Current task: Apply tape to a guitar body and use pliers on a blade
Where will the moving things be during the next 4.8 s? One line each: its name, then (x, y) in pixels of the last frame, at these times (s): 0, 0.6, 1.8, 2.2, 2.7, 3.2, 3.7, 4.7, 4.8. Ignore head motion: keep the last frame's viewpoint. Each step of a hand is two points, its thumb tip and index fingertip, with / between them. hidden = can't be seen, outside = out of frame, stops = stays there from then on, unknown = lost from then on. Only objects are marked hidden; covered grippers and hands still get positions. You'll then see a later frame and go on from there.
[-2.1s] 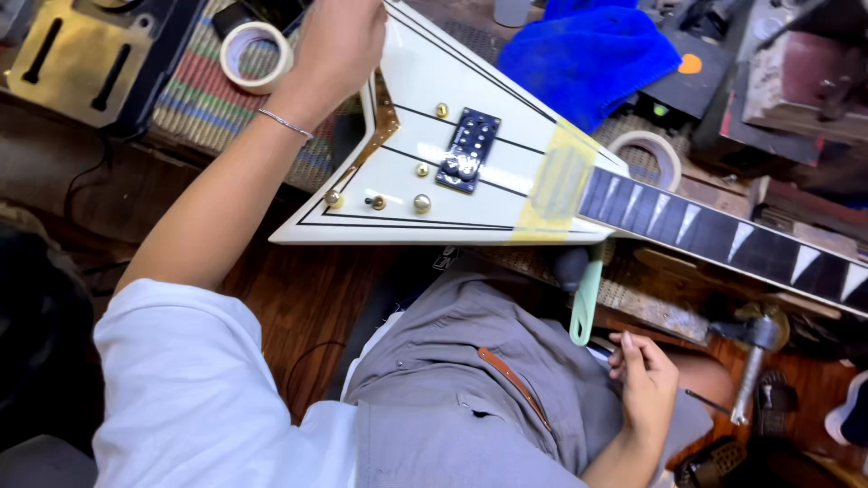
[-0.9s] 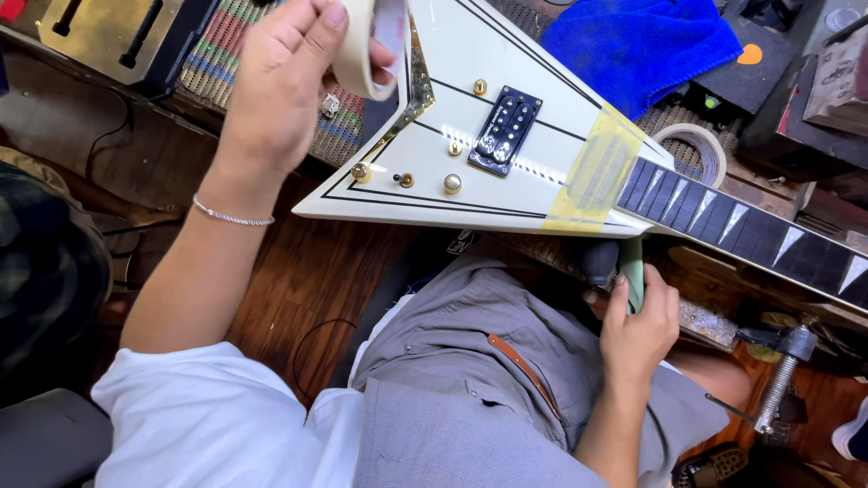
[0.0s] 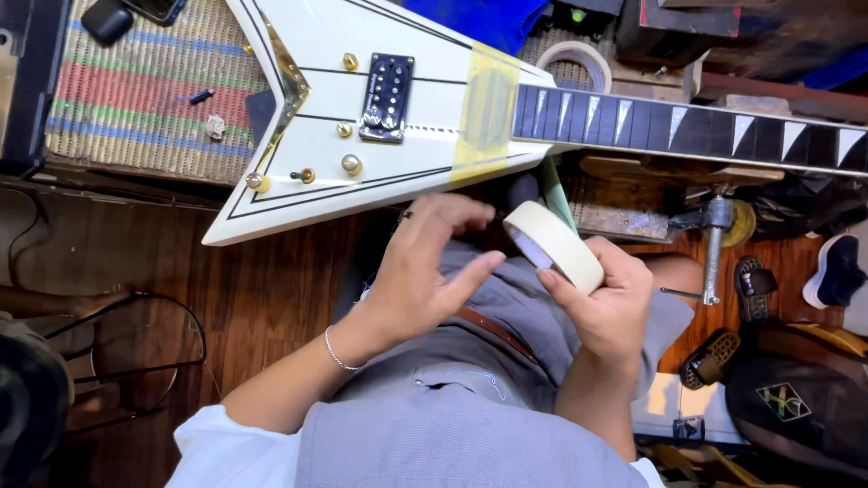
roll of cream masking tape: (553, 248) (548, 242) (578, 237) (564, 238) (557, 238) (516, 233) (530, 230) (541, 234) (541, 233)
left hand: (501, 260)/(493, 210) (515, 208)/(531, 168) (552, 245)/(555, 241) (550, 251)/(556, 240) (532, 236)/(544, 221) (538, 267)/(537, 230) (530, 252)/(517, 231) (514, 218)/(515, 216) (515, 221)/(515, 216)
right hand: (543, 272)/(564, 270) (548, 294)/(541, 275) (542, 271)/(546, 252) (537, 275)/(538, 257) (538, 276)/(540, 255) (560, 255)/(564, 240) (507, 280)/(522, 265) (519, 277)/(527, 271) (519, 276)/(527, 268)

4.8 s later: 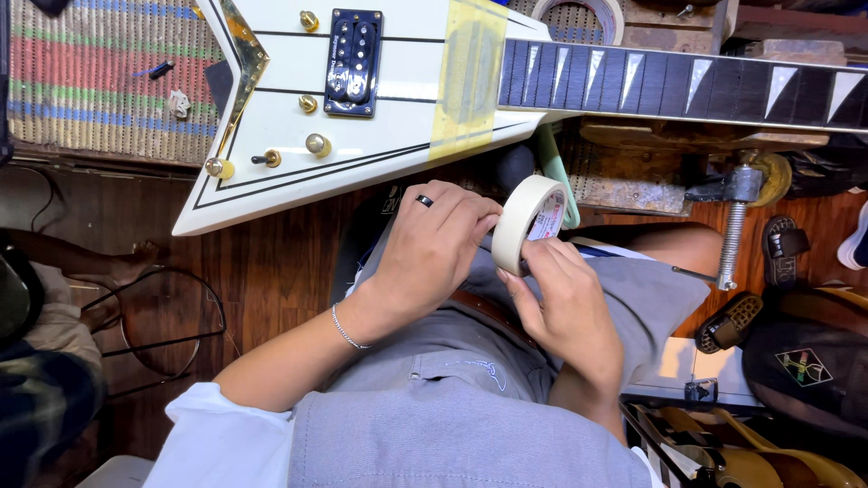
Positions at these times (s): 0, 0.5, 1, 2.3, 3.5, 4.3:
roll of cream masking tape: (529, 225) (530, 230) (532, 237) (604, 144) stops
left hand: (495, 215)/(497, 208) (494, 223)/(487, 211) (498, 230)/(497, 221) (466, 118)/(453, 128) stops
right hand: (505, 272)/(514, 263) (506, 274)/(511, 261) (517, 281)/(513, 260) (575, 184)/(567, 151) (615, 164)/(560, 140) (608, 165)/(554, 142)

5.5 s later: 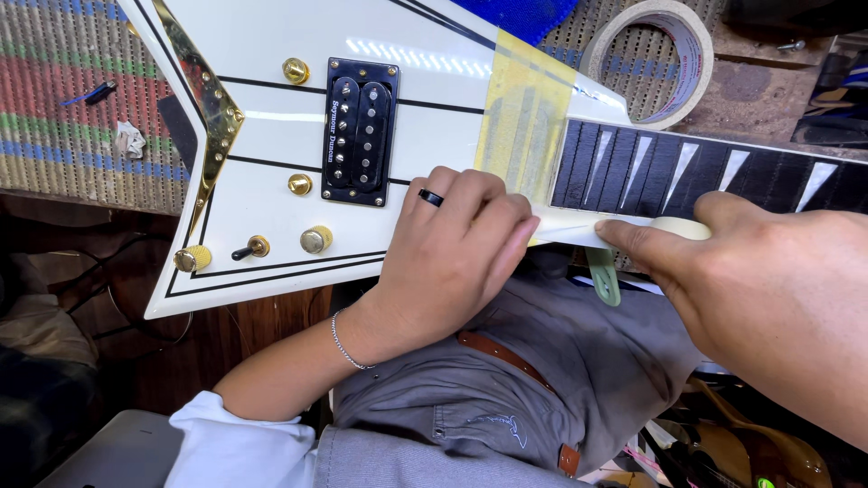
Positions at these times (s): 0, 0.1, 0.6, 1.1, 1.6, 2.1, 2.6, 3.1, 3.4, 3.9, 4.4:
roll of cream masking tape: (678, 235) (677, 234) (679, 239) (676, 250) (677, 267) (683, 274) (688, 271) (687, 274) (787, 346) (522, 365) (473, 351)
left hand: (531, 218)/(518, 214) (526, 230)/(532, 225) (551, 245)/(568, 221) (576, 246)/(592, 228) (515, 248)/(539, 214) (525, 264)/(531, 210) (515, 261)/(524, 217) (585, 266)/(610, 223) (503, 252)/(513, 224) (544, 392)/(562, 316) (524, 415)/(544, 343)
right hand: (650, 256)/(614, 219) (664, 261)/(615, 221) (654, 266)/(617, 220) (649, 268)/(645, 230) (659, 264)/(672, 215) (662, 258)/(672, 209) (675, 261)/(686, 212) (669, 273)/(698, 223) (776, 339)/(816, 270) (488, 411)/(522, 357) (606, 319)/(643, 286)

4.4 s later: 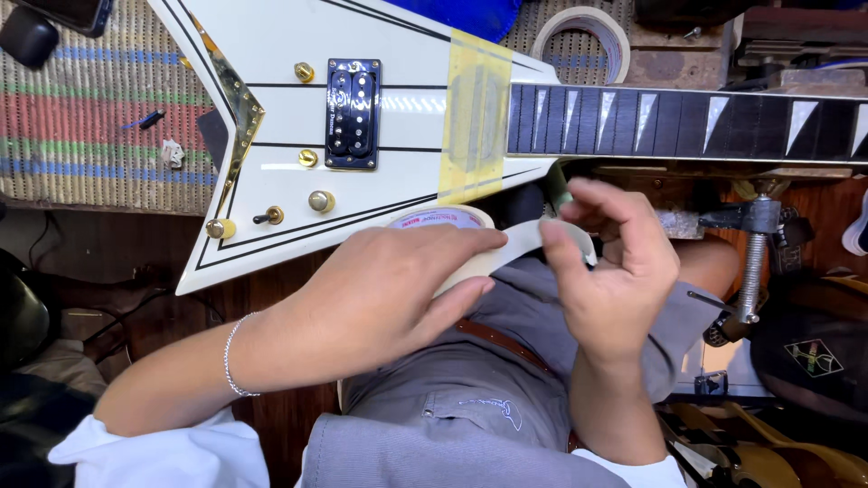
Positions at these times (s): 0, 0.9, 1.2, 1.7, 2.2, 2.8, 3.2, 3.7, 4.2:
roll of cream masking tape: (441, 244) (407, 169) (404, 172) (394, 151) (443, 156) (427, 180) (433, 189) (439, 180) (419, 172)
left hand: (485, 288)/(500, 238) (451, 210)/(466, 213) (463, 198)/(480, 190) (470, 196)/(465, 215) (448, 189)/(463, 116) (402, 174)/(366, 216) (414, 171)/(381, 190) (509, 214)/(391, 129) (497, 169)/(497, 136)
right hand: (550, 217)/(576, 187) (564, 167)/(603, 174) (569, 163)/(606, 177) (571, 159)/(609, 175) (557, 162)/(605, 171) (557, 162)/(603, 171) (557, 163)/(590, 167) (563, 172)/(579, 169) (555, 175)/(566, 178)

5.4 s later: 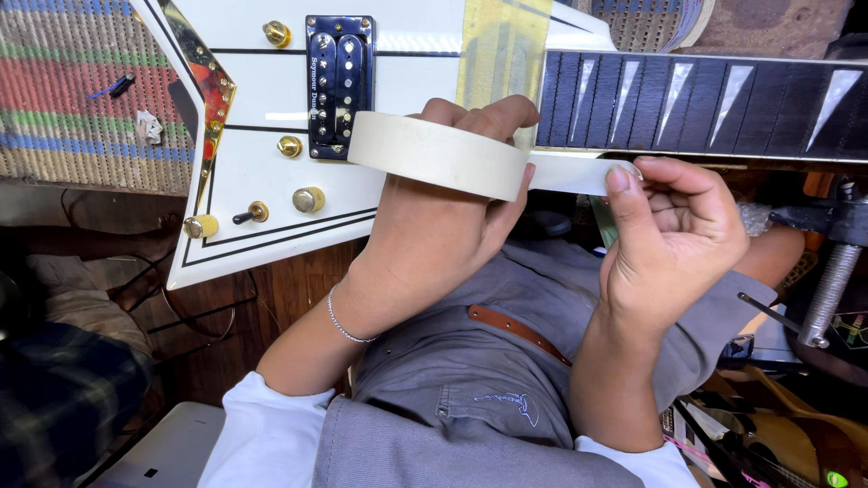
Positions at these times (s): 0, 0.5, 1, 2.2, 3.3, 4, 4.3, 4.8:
roll of cream masking tape: (438, 155) (441, 159) (435, 152) (438, 170) stops
left hand: (524, 166)/(531, 117) (534, 160)/(538, 133) (529, 158)/(532, 136) (535, 150)/(535, 148) (535, 146)/(522, 143) (546, 145)/(531, 144) (545, 145)/(535, 140) (538, 142)/(533, 139)
right hand: (614, 167)/(647, 167) (612, 158)/(639, 170) (616, 156)/(647, 167) (618, 154)/(646, 172) (626, 149)/(645, 166) (558, 205)/(563, 162) (612, 202)/(599, 160) (626, 218)/(613, 172)

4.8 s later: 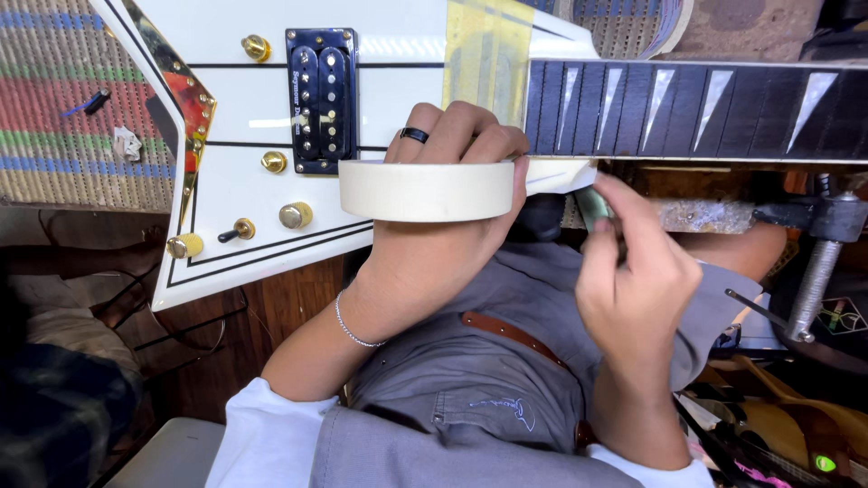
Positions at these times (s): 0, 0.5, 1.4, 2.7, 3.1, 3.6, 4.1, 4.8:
roll of cream masking tape: (427, 188) (423, 175) (429, 166) (438, 136) (432, 147) (415, 160) stops
left hand: (520, 156)/(516, 152) (518, 159)/(504, 157) (510, 160)/(489, 159) (506, 158)/(507, 137) (517, 171)/(499, 161) (481, 217)/(466, 169) (466, 280)/(454, 230) outside
right hand: (611, 224)/(596, 180) (525, 231)/(595, 168) (519, 226)/(590, 165) (488, 239)/(554, 174) (492, 244)/(570, 181) (487, 242)/(567, 176) (505, 229)/(537, 195) (470, 264)/(502, 215)

